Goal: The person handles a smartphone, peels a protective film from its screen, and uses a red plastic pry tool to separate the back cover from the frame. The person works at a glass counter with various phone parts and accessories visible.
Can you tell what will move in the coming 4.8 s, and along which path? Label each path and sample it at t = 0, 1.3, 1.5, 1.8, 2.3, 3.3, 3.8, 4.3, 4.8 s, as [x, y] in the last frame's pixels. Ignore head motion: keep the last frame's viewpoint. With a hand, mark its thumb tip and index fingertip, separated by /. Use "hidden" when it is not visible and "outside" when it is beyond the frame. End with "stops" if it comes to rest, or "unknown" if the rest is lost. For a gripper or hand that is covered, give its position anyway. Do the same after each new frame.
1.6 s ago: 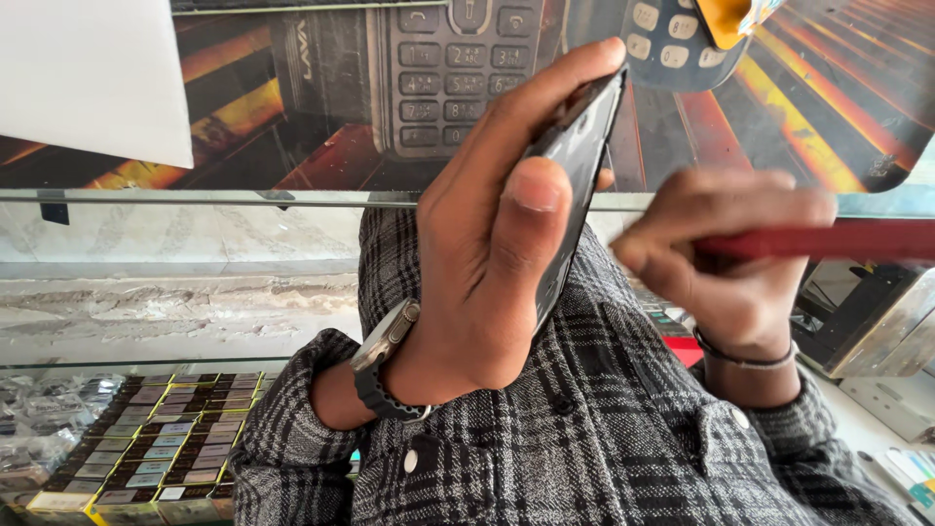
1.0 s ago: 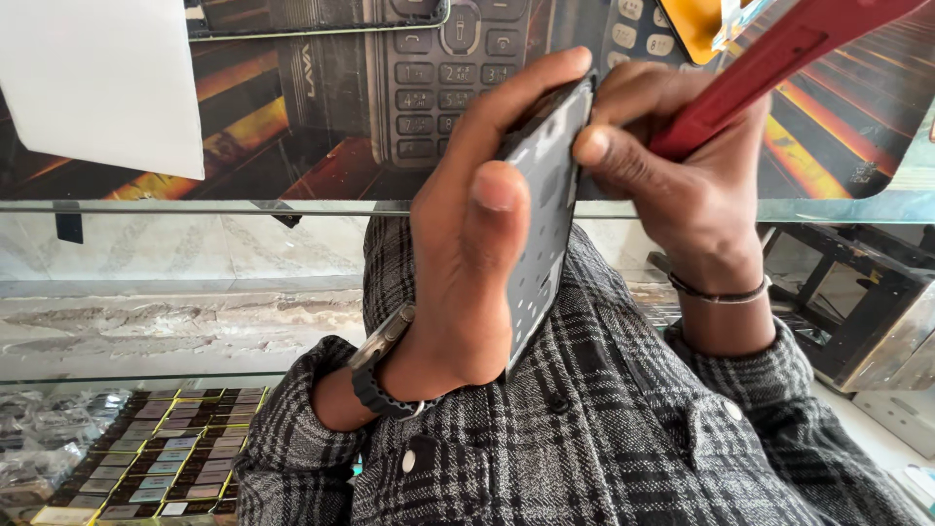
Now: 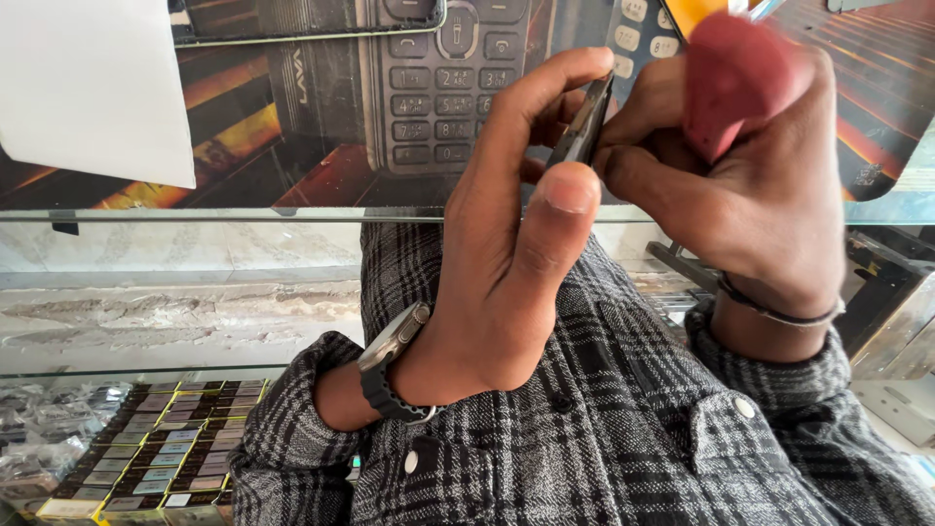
gray smartphone frame: [580, 140] [559, 183] [564, 150] [558, 131] [553, 184] [538, 209] [548, 190] [568, 120] [571, 109]
red plastic blade tool: [733, 91] [772, 88] [768, 101] [768, 97] [736, 179] [723, 108] [711, 112] [705, 115] [644, 93]
left hand: [557, 201]/[579, 98] [487, 216]/[553, 95] [500, 211]/[553, 101] [508, 205]/[550, 104] [497, 172]/[550, 100] [468, 197]/[544, 90] [493, 192]/[552, 97] [533, 186]/[560, 108] [581, 151]/[571, 89]
right hand: [613, 165]/[616, 151] [613, 157]/[597, 138] [592, 173]/[590, 149] [577, 158]/[599, 147] [592, 183]/[597, 179] [577, 192]/[574, 162] [576, 199]/[582, 168] [588, 190]/[593, 170] [574, 177]/[637, 187]

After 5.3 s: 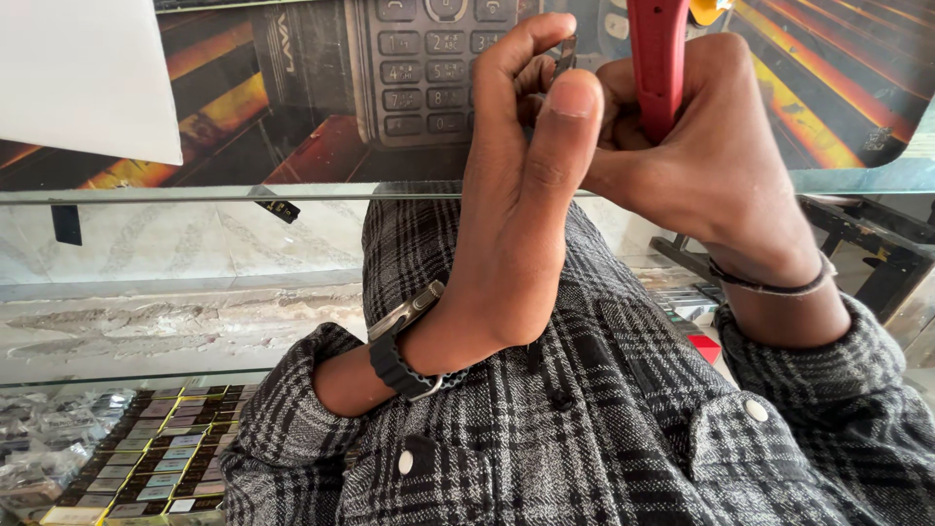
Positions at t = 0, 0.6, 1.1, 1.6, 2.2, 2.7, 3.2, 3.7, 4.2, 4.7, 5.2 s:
gray smartphone frame: [567, 58] [547, 185] [531, 183] [539, 182] [515, 184] [519, 65] [541, 220] [532, 186] [521, 185] [520, 183] [510, 178]
red plastic blade tool: [657, 66] [730, 84] [777, 76] [742, 73] [728, 84] [664, 92] [617, 105] [679, 108] [740, 116] [719, 87] [709, 108]
left hand: [563, 114]/[562, 50] [507, 114]/[541, 59] [441, 110]/[542, 57] [459, 145]/[548, 69] [456, 141]/[512, 70] [485, 151]/[518, 74] [508, 142]/[544, 78] [475, 134]/[528, 76] [456, 133]/[519, 69] [454, 136]/[524, 76] [411, 140]/[500, 70]
right hand: [555, 143]/[600, 153] [609, 212]/[607, 211] [633, 159]/[621, 170] [598, 165]/[587, 158] [577, 183]/[573, 155] [567, 193]/[568, 183] [577, 193]/[606, 195] [576, 204]/[587, 205] [600, 181]/[603, 215] [567, 181]/[571, 162] [566, 140]/[561, 152]

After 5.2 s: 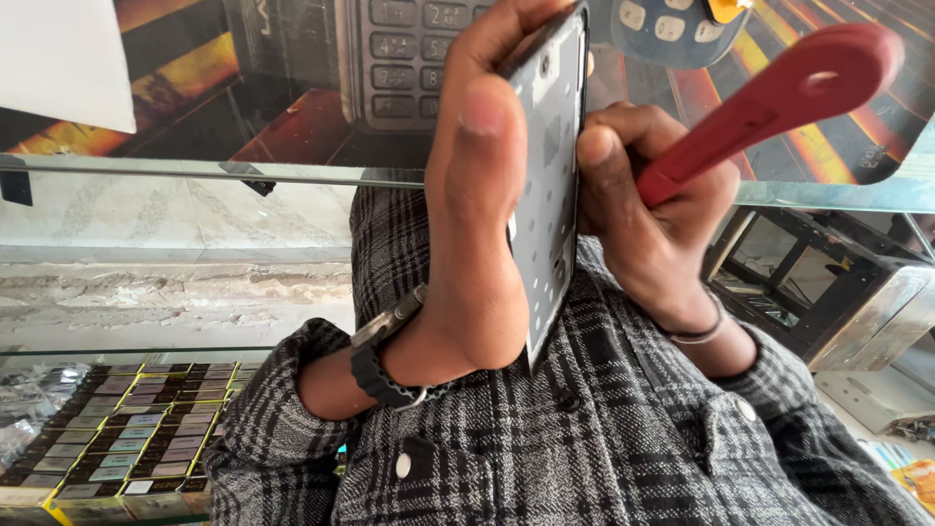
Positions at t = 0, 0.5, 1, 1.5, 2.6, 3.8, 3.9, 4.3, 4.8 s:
gray smartphone frame: [549, 178] [548, 190] [548, 191] [535, 192] [553, 195] [579, 192] [578, 191] [572, 191] [564, 190]
red plastic blade tool: [745, 117] [727, 86] [713, 134] [734, 125] [715, 81] [743, 76] [717, 114] [869, 83] [826, 49]
left hand: [457, 132]/[540, 60] [455, 141]/[546, 69] [445, 146]/[540, 76] [412, 141]/[525, 73] [444, 109]/[551, 54] [499, 93]/[582, 52] [500, 96]/[580, 50] [477, 88]/[575, 41] [467, 69]/[571, 22]
right hand: [594, 140]/[583, 150] [609, 133]/[593, 164] [589, 209]/[585, 156] [594, 163]/[591, 151] [619, 127]/[612, 150] [637, 133]/[639, 139] [628, 123]/[647, 133] [749, 121]/[726, 150] [720, 88]/[719, 82]

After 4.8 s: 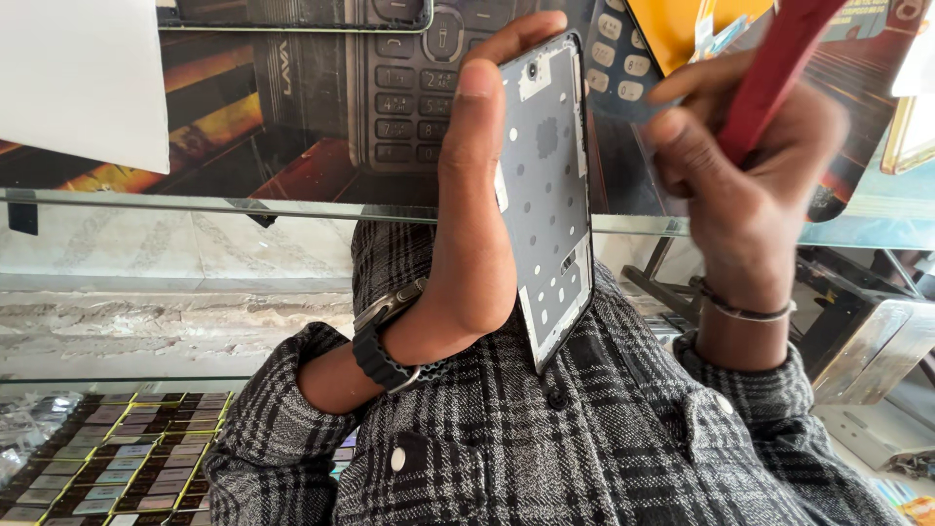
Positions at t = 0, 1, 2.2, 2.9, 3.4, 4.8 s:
gray smartphone frame: [546, 197] [542, 201] [497, 200] [477, 251] [465, 248] [464, 248]
red plastic blade tool: [767, 80] [669, 142] [713, 118] [573, 335] [741, 177] [711, 196]
left hand: [461, 91]/[550, 56] [489, 114]/[549, 70] [347, 158]/[485, 86] [315, 209]/[472, 73] [289, 216]/[457, 93] [290, 229]/[462, 98]
right hand: [682, 113]/[682, 108] [590, 163]/[588, 170] [603, 209]/[605, 186] [563, 256]/[573, 249] [606, 221]/[598, 238] [578, 260]/[565, 231]

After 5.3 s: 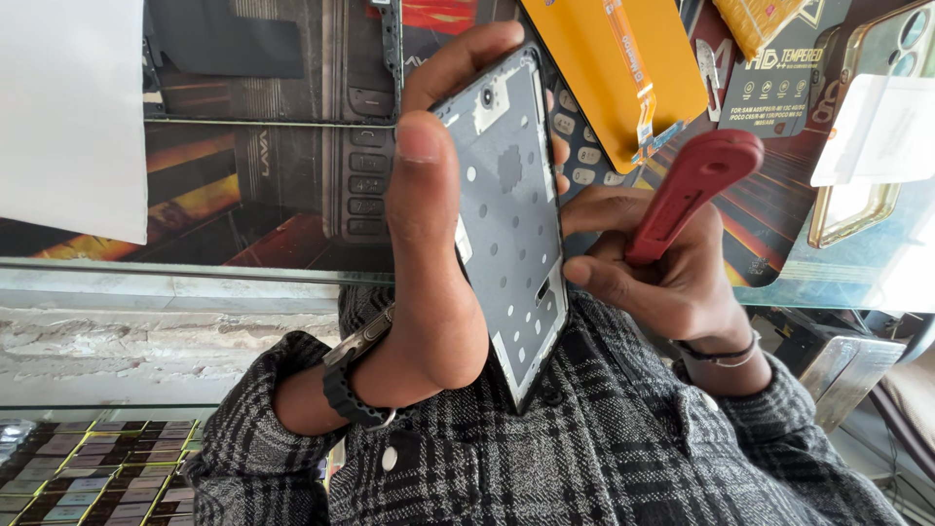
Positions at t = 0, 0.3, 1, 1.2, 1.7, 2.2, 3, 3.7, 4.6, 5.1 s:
gray smartphone frame: [508, 222] [515, 227] [530, 240] [530, 241] [514, 233] [507, 222] [534, 241] [485, 235] [449, 165] [433, 166]
red plastic blade tool: [684, 197] [652, 194] [595, 194] [631, 185] [769, 266] [741, 220] [671, 244] [726, 201] [651, 227] [611, 202]
left hand: [388, 175]/[500, 91] [420, 145]/[508, 69] [493, 142]/[526, 72] [476, 155]/[522, 69] [434, 146]/[503, 64] [389, 160]/[499, 82] [442, 239]/[522, 65] [422, 264]/[483, 71] [399, 138]/[431, 122] [365, 140]/[368, 132]
right hand: [574, 267]/[564, 233] [569, 264]/[567, 244] [555, 267]/[573, 266] [561, 270]/[574, 267] [622, 325]/[637, 332] [642, 244]/[626, 269] [579, 296]/[556, 277] [695, 255]/[613, 247] [579, 203]/[593, 186] [545, 176]/[543, 161]

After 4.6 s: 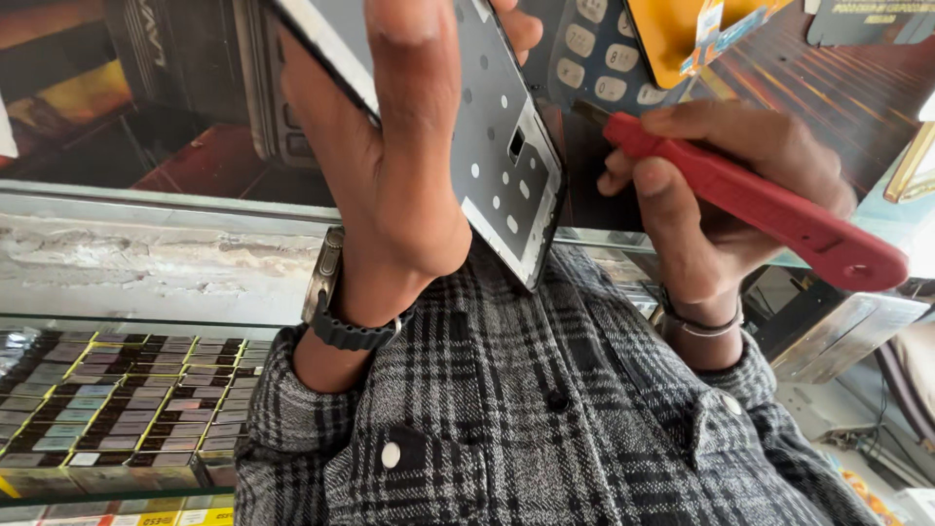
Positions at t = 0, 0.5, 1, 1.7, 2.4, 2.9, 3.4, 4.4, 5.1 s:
gray smartphone frame: [482, 95] [454, 83] [447, 83] [455, 85] [445, 78] [440, 77] [424, 90] [382, 126] [406, 259]
red plastic blade tool: [745, 194] [701, 156] [691, 167] [684, 198] [664, 180] [665, 228] [684, 228] [646, 182] [617, 231]
left hand: [409, 49]/[458, 18] [358, 37]/[364, 24] [353, 14]/[373, 19] [337, 63]/[350, 19] [325, 59]/[344, 14] [309, 50]/[336, 4] unknown
right hand: [650, 152]/[670, 126] [609, 109]/[609, 86] [596, 99]/[598, 90] [607, 121]/[592, 113] [594, 113]/[582, 102] [575, 127]/[565, 121] [589, 162]/[588, 157] [609, 108]/[591, 87] [579, 237]/[572, 226]

